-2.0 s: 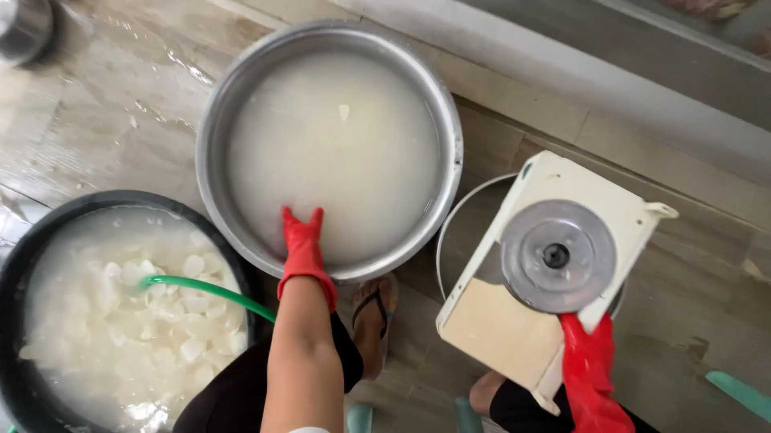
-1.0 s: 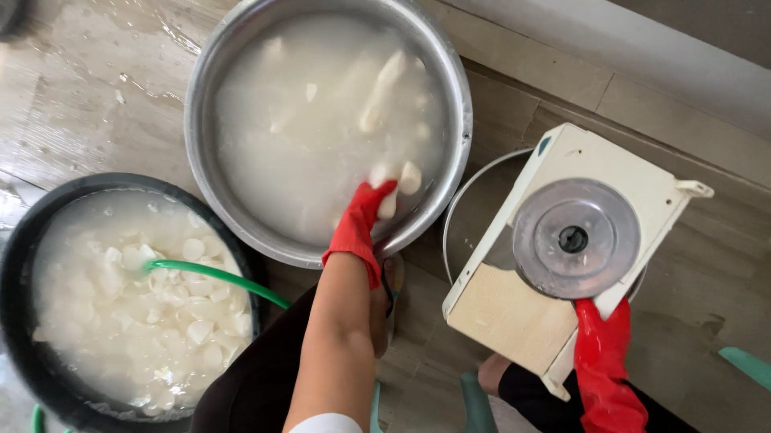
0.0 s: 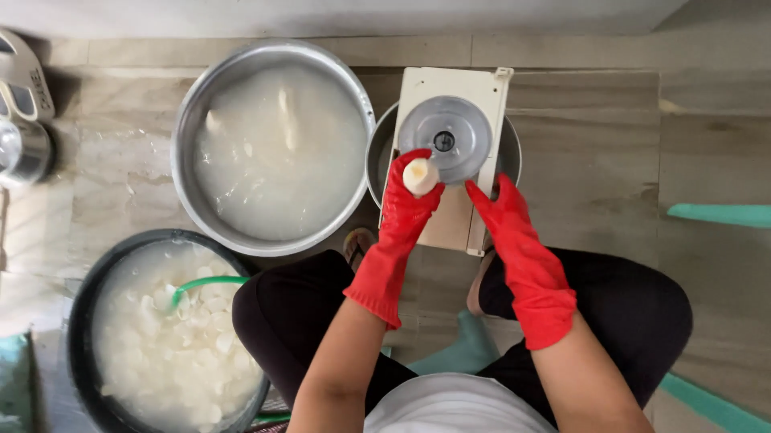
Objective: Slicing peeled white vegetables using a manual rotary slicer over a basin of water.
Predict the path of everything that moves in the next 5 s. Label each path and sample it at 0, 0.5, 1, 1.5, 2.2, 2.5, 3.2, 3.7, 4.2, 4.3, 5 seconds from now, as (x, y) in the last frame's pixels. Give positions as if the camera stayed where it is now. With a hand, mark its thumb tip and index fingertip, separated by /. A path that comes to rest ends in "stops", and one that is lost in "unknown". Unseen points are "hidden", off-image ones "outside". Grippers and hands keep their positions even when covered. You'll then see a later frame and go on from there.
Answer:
peeled white root vegetable: (420, 177) (426, 184) (432, 175) (434, 156) (433, 197) (433, 173) (431, 157) (428, 148) (429, 167) (431, 198) (430, 153)
left hand: (446, 182)/(421, 148) (452, 182)/(426, 153) (463, 174)/(432, 149) (463, 155)/(429, 130) (458, 194)/(434, 169) (462, 172)/(430, 148) (460, 157)/(426, 132) (454, 147)/(424, 122) (456, 168)/(423, 139) (458, 195)/(427, 170) (455, 154)/(425, 129)
right hand: (462, 180)/(496, 174) (454, 156)/(500, 139) (457, 165)/(500, 150) (458, 165)/(500, 150) (455, 166)/(502, 150) (457, 166)/(501, 152) (456, 165)/(499, 151) (456, 165)/(500, 150) (457, 167)/(500, 152) (455, 161)/(502, 149) (455, 168)/(500, 151)

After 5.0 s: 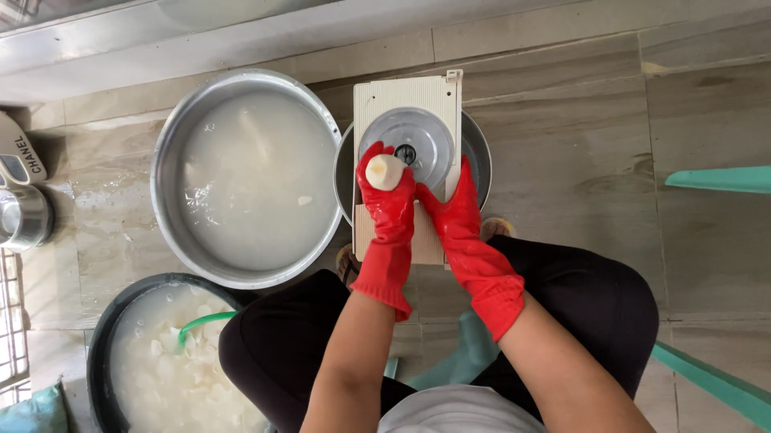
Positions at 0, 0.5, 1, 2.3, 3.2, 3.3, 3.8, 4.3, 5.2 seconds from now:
peeled white root vegetable: (385, 172) (382, 176) (387, 193) (388, 184) (389, 185) (385, 163) (387, 166) (388, 182) (389, 184)
left hand: (413, 169)/(375, 149) (409, 173)/(373, 151) (416, 188)/(380, 168) (412, 176)/(379, 158) (416, 174)/(381, 160) (412, 157)/(376, 141) (411, 160)/(378, 143) (410, 174)/(378, 159) (413, 175)/(379, 161)

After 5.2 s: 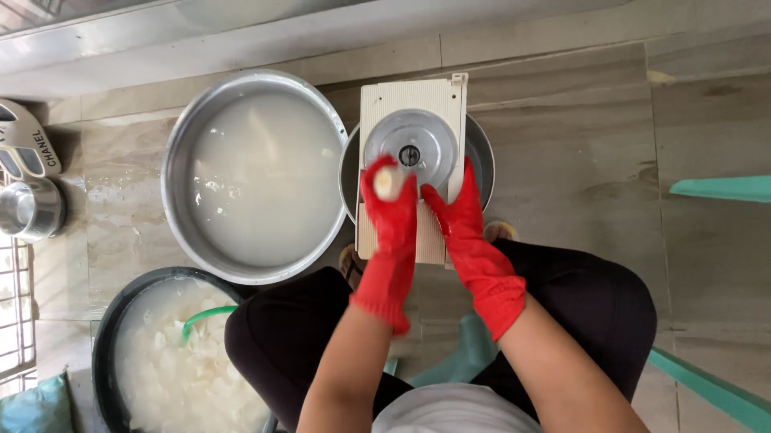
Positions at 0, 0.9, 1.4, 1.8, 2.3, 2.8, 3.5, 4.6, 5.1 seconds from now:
peeled white root vegetable: (389, 183) (388, 183) (393, 202) (389, 185) (394, 202) (394, 214) (387, 163) (396, 209) (394, 212)
left hand: (413, 175)/(380, 160) (412, 175)/(380, 159) (414, 193)/(382, 176) (414, 179)/(380, 163) (417, 193)/(384, 176) (422, 207)/(390, 192) (409, 156)/(375, 143) (423, 202)/(389, 185) (422, 206)/(388, 190)

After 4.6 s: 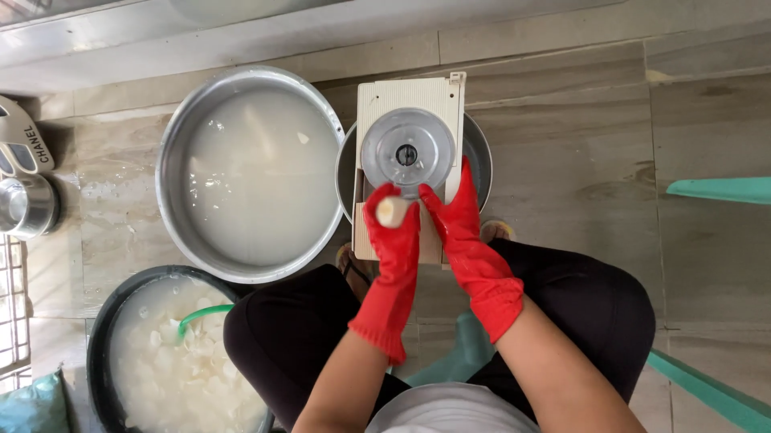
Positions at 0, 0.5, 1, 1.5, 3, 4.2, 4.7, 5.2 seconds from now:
peeled white root vegetable: (393, 212) (391, 214) (389, 203) (385, 186) (405, 227) (410, 178) (409, 185) (409, 202)
left hand: (421, 204)/(387, 188) (420, 208)/(385, 192) (416, 196)/(381, 181) (411, 180)/(376, 164) (407, 243)/(401, 214) (411, 192)/(401, 167) (410, 201)/(400, 174) (409, 216)/(401, 192)

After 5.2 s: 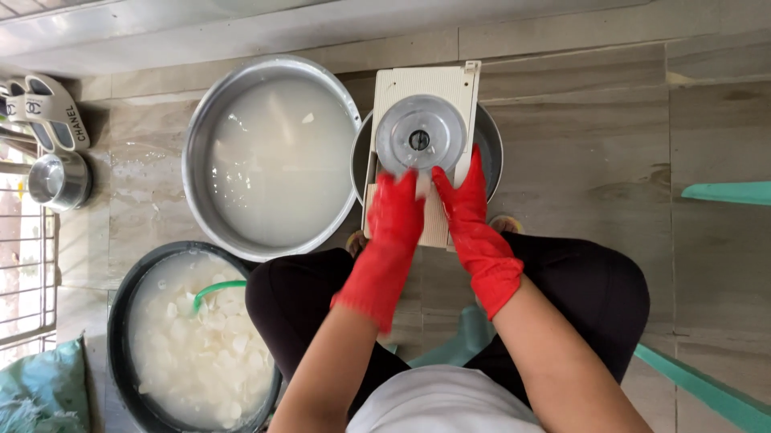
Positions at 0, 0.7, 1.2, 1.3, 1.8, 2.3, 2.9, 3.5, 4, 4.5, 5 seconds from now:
peeled white root vegetable: (420, 184) (423, 165) (423, 157) (422, 168) (422, 185) (418, 199) (422, 173) (423, 159) (421, 174) (423, 189) (421, 194)
left hand: (420, 197)/(414, 174) (424, 178)/(413, 155) (422, 169)/(414, 144) (423, 182)/(415, 158) (422, 199)/(415, 177) (419, 212)/(413, 188) (426, 185)/(413, 162) (425, 170)/(412, 147) (425, 186)/(412, 162) (423, 201)/(412, 180) (424, 207)/(412, 183)

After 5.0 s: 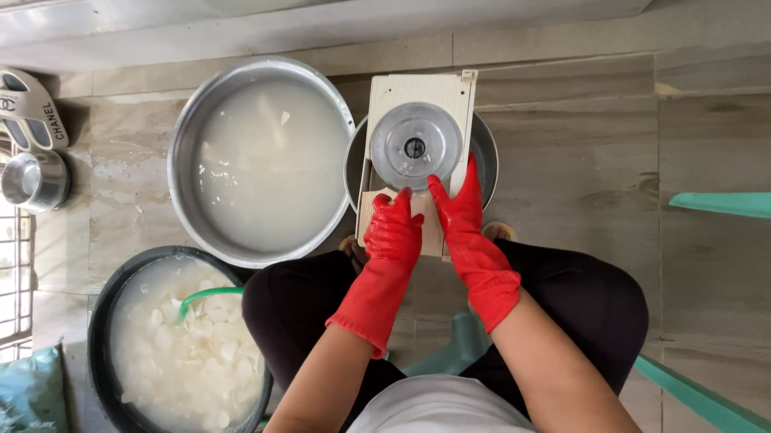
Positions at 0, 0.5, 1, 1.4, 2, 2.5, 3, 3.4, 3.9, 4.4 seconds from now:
peeled white root vegetable: (416, 206) (416, 204) (417, 192) (416, 201) (421, 169) (420, 182) (420, 182) (423, 166) (422, 173) (421, 191)
left hand: (419, 218)/(406, 194) (418, 215)/(405, 193) (421, 202)/(406, 181) (418, 212)/(405, 191) (425, 179)/(407, 157) (422, 199)/(407, 174) (423, 200)/(408, 172) (428, 180)/(412, 156) (425, 185)/(412, 167) (425, 200)/(413, 183)

